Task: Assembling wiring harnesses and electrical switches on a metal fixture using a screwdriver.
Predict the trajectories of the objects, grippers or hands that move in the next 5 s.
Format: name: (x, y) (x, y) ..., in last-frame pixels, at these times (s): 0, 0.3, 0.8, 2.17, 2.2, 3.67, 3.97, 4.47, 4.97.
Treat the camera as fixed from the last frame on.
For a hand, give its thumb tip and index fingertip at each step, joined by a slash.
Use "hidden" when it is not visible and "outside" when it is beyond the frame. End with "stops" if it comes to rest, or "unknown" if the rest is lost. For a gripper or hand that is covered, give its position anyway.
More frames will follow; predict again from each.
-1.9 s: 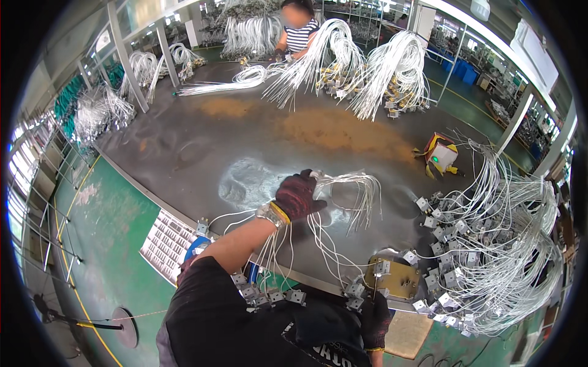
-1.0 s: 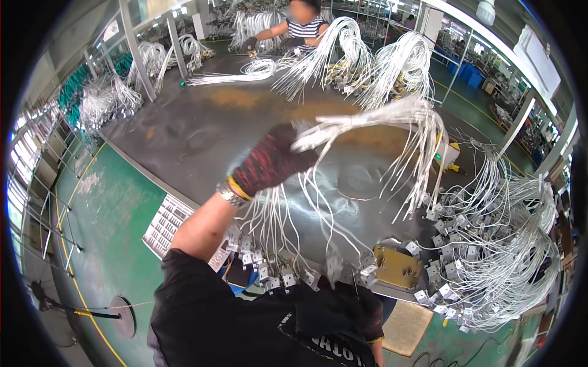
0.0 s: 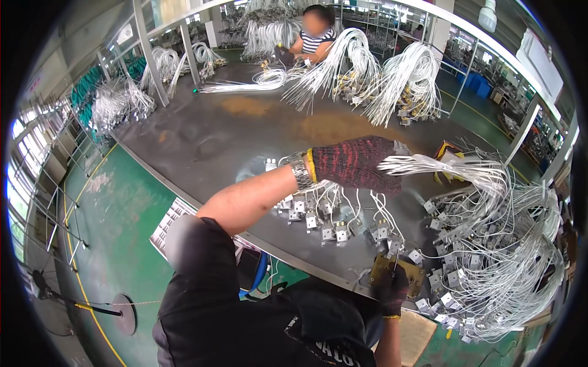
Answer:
white wire bundle with metal switches: (386, 174) (393, 156) (399, 188) (406, 205) (406, 205) (411, 219) (411, 205) (415, 221) (174, 127)
screwdriver: (396, 261) (394, 262) (404, 267) (403, 269) (403, 269) (404, 268) (402, 268) (408, 271) (412, 265)
left hand: (399, 195)/(402, 171) (421, 156)/(427, 141) (412, 215)/(424, 191) (411, 217)/(416, 191) (411, 217)/(415, 189) (415, 229)/(414, 203) (414, 212)/(417, 185) (419, 226)/(420, 201) (167, 109)/(150, 106)

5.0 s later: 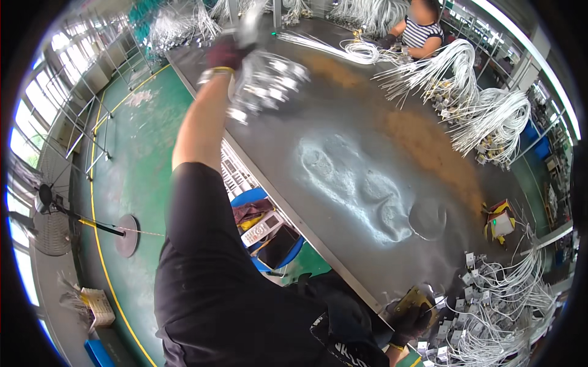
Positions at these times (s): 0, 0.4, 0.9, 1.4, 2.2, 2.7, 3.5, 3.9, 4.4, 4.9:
white wire bundle with metal switches: hidden hidden hidden (505, 280) (505, 280) (504, 272) (502, 282) (513, 284) (496, 245) (478, 231)
screwdriver: (432, 307) (428, 312) (428, 320) outside (536, 286) (515, 296) (462, 313) (452, 329) (480, 325) (484, 331)
left hand: (255, 46)/(233, 36) (332, 161)/(323, 139) (409, 242)/(417, 231) (408, 242)/(419, 228) (406, 246)/(416, 228) (406, 247)/(419, 231) (529, 243)/(531, 248) (559, 267)/(546, 271) (531, 187)/(532, 197) (521, 195)/(510, 200)
right hand: (415, 308)/(419, 306) (415, 309)/(419, 307) (414, 327)/(422, 321) outside/(471, 366) (521, 297)/(535, 285) (519, 273)/(523, 265) (456, 324)/(466, 315) (457, 333)/(469, 320) (472, 334)/(480, 328) (475, 339)/(480, 335)

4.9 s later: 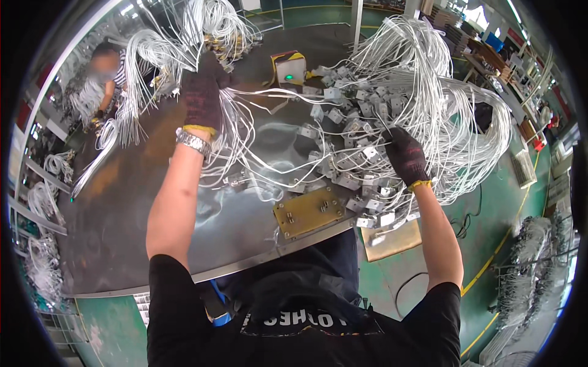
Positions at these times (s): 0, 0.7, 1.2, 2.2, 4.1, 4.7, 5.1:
white wire bundle with metal switches: (234, 124) (252, 122) (257, 123) (166, 149) (174, 150) (181, 152) (172, 154)
screwdriver: (385, 128) (321, 104) (321, 95) (319, 141) (326, 112) (322, 123) (319, 121)
left hand: (215, 60)/(219, 75) (231, 78)/(241, 79) (263, 109)/(272, 97) (94, 117)/(100, 123) (133, 136)/(115, 125) (120, 128)/(126, 125) (134, 146)/(132, 136)
right hand: (390, 143)/(387, 135) (328, 113)/(332, 101) (324, 96)/(326, 90) (322, 151)/(317, 132) (329, 125)/(334, 120) (329, 133)/(332, 127) (327, 133)/(330, 126)

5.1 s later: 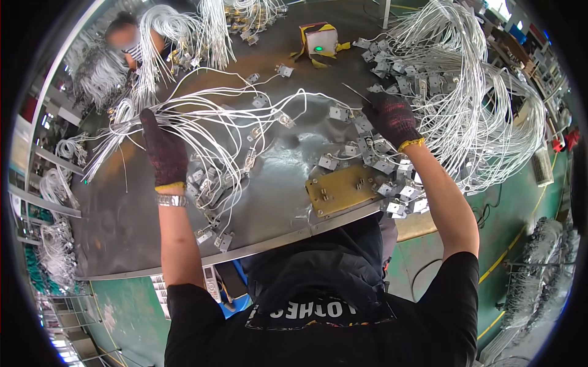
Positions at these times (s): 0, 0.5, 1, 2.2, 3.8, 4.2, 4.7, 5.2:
white wire bundle with metal switches: (198, 124) (193, 126) (193, 126) (193, 126) (193, 126) (193, 126) (193, 126) (242, 93)
screwdriver: (358, 95) (369, 95) (376, 108) (361, 131) (435, 113) (437, 121) (393, 175) (330, 238)
left hand: (157, 116)/(155, 105) (300, 175)/(278, 142) (346, 142)/(342, 117) (358, 133)/(355, 123) (357, 109)/(353, 104) (365, 142)/(351, 107) (165, 155)/(154, 145) (216, 46)/(217, 38)
right hand: (367, 108)/(369, 101) (369, 111)/(372, 104) (378, 125)/(375, 113) (368, 162)/(360, 134) (416, 123)/(428, 130) (415, 128)/(428, 136) (416, 157)/(419, 152) (326, 258)/(323, 245)

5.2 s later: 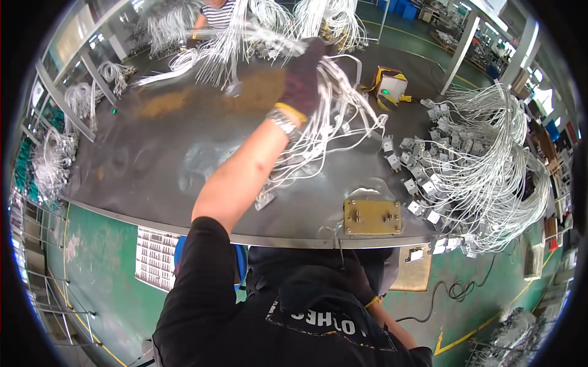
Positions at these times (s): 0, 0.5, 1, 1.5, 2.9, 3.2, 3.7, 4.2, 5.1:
white wire bundle with metal switches: (322, 101) (334, 120) (280, 147) (307, 145) (371, 179) (341, 175) (341, 173) (342, 182) (368, 187)
screwdriver: (342, 257) (371, 253) (382, 178) (367, 70) hidden (272, 85) (356, 98) (378, 107) (432, 95)
left hand: (322, 52)/(324, 45) (333, 54)/(326, 64) (278, 98)/(287, 120) (313, 159)/(320, 163) (373, 204)/(370, 201) (357, 197)/(354, 196) (360, 195)/(357, 187) (318, 155)/(288, 127) (301, 209)/(305, 176)
right hand: (333, 274)/(333, 262) (351, 268)/(355, 261) (369, 194)/(371, 178) (354, 86)/(361, 69) (395, 14)/outside (325, 87)/(301, 68) (346, 143)/(385, 93) (345, 143)/(376, 85) (401, 91)/(425, 61)

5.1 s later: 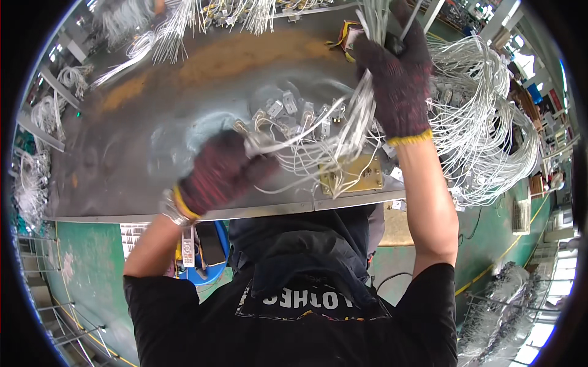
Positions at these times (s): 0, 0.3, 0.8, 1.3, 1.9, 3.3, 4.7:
white wire bundle with metal switches: (340, 138) (302, 120) (234, 121) (316, 88) (305, 105) stops
screwdriver: (404, 32) (385, 57) (365, 83) (401, 85) (429, 88) (372, 173) (363, 185)
left hand: (269, 171)/(268, 134) (327, 152)/(297, 101) (179, 56)/(197, 43) (249, 10)/(271, 13) (298, 141)/(283, 111) (352, 187)/(353, 174) (328, 190)/(330, 173)
right hand: (366, 29)/outside outside (368, 103)/(370, 80) (376, 135)/(380, 130) (416, 88)/(422, 83) (359, 184)/(374, 169) (349, 190)/(353, 185)

